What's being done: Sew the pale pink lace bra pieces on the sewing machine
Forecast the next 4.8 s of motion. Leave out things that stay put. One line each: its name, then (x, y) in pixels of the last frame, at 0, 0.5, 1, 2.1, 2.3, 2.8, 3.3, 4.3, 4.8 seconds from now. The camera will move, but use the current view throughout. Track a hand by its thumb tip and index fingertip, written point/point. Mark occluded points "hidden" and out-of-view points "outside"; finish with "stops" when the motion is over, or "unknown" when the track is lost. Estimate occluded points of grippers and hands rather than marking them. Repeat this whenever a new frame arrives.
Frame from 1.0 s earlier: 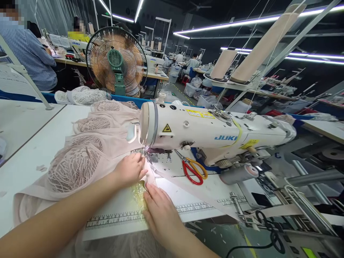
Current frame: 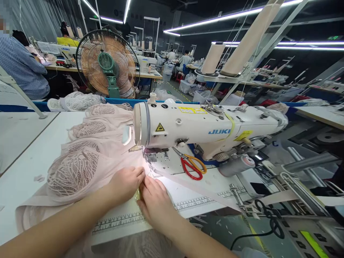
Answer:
pale pink lace bra piece: (74, 176) (75, 173) (78, 168) (88, 168) (103, 177) (91, 182) (91, 177) (84, 175) (84, 175)
left hand: (139, 178)/(143, 176) (136, 174)/(142, 171) (136, 165)/(142, 163) unknown

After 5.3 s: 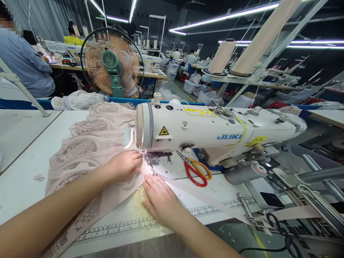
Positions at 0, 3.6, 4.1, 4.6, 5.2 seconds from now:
pale pink lace bra piece: (86, 171) (91, 132) stops
pale pink lace bra piece: hidden (74, 193) (76, 190) (73, 187) (74, 186)
left hand: (141, 169)/(142, 165) outside (139, 183)/(144, 174) (143, 182)/(143, 171) (144, 174)/(142, 162)
right hand: (143, 202)/(142, 183) (138, 173)/(132, 171) (145, 190)/(140, 185) (151, 219)/(143, 207) (144, 216)/(140, 197)

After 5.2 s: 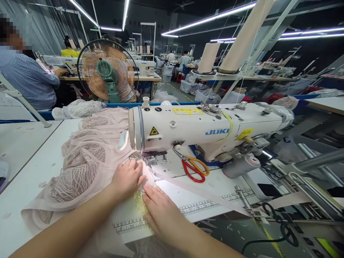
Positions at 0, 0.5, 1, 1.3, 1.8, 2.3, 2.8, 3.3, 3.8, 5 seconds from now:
pale pink lace bra piece: (76, 190) (76, 187) (78, 188) (80, 186) (83, 181) (89, 190) (85, 192) (73, 195) (79, 186) (76, 183)
left hand: (143, 175)/(141, 163) (141, 168)/(141, 160) (132, 183)/(142, 178) (133, 177)/(139, 174) (131, 165)/(137, 163) (115, 173)/(121, 168) (62, 200)/(77, 189) (89, 157)/(90, 159) (135, 148)/(134, 146) (139, 171)/(142, 165)
right hand: (144, 215)/(141, 197) (140, 207)/(139, 188) (139, 207)/(135, 192) (142, 207)/(138, 195) (142, 207)/(138, 196) outside/(108, 238) (124, 251)/(121, 249) (150, 184)/(148, 187) (127, 204)/(127, 182) (147, 199)/(142, 185)

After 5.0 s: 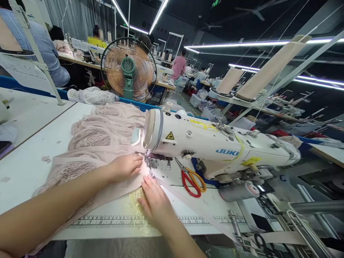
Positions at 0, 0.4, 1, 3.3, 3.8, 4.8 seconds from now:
pale pink lace bra piece: (86, 163) (87, 159) (90, 154) (102, 123) stops
pale pink lace bra piece: hidden hidden hidden outside (75, 179) (79, 176)
right hand: (142, 198)/(140, 183) (141, 198)/(141, 181) (142, 198)/(141, 181) outside/(174, 257) (138, 178)/(134, 179) (147, 217)/(140, 203)

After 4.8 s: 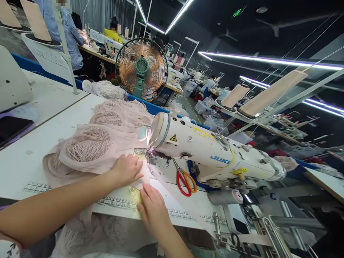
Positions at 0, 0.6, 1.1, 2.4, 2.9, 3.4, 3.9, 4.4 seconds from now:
pale pink lace bra piece: (89, 159) (91, 152) (91, 153) (94, 156) (86, 154) (96, 159) (96, 150) (97, 151)
left hand: (141, 175)/(140, 164) (143, 166)/(143, 156) (134, 173)/(144, 169) (125, 156)/(131, 154) (75, 150)/(87, 143) (89, 137)/(83, 138) (143, 146)/(138, 147) (137, 168)/(141, 167)
right hand: (142, 203)/(138, 191) (138, 197)/(138, 181) (130, 185)/(135, 168) (76, 218)/(92, 199) (93, 219)/(94, 212) (143, 176)/(138, 176) (126, 183)/(124, 174) (131, 180)/(127, 176)

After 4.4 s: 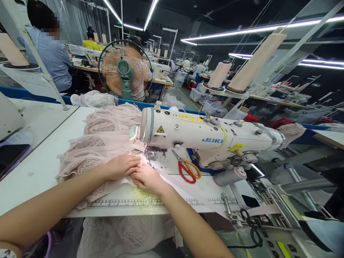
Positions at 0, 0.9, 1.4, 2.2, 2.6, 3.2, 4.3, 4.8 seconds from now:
pale pink lace bra piece: (94, 161) (95, 158) (95, 156) (95, 154) (97, 152) (92, 154) (89, 149) (89, 149)
pale pink lace bra piece: hidden hidden hidden hidden hidden hidden (132, 245) (99, 211)
left hand: (136, 168)/(141, 167) (140, 166)/(142, 161) (139, 165)/(142, 159) (138, 170)/(146, 169) (139, 161)/(144, 162) (101, 185)/(100, 182) outside/(124, 222) (80, 199)/(90, 174)
right hand: (133, 181)/(129, 178) (145, 190)/(140, 178) (146, 188)/(142, 176) (144, 189)/(141, 174) (145, 188)/(142, 174) (146, 256)/(134, 241) (155, 252)/outside (147, 189)/(151, 195)

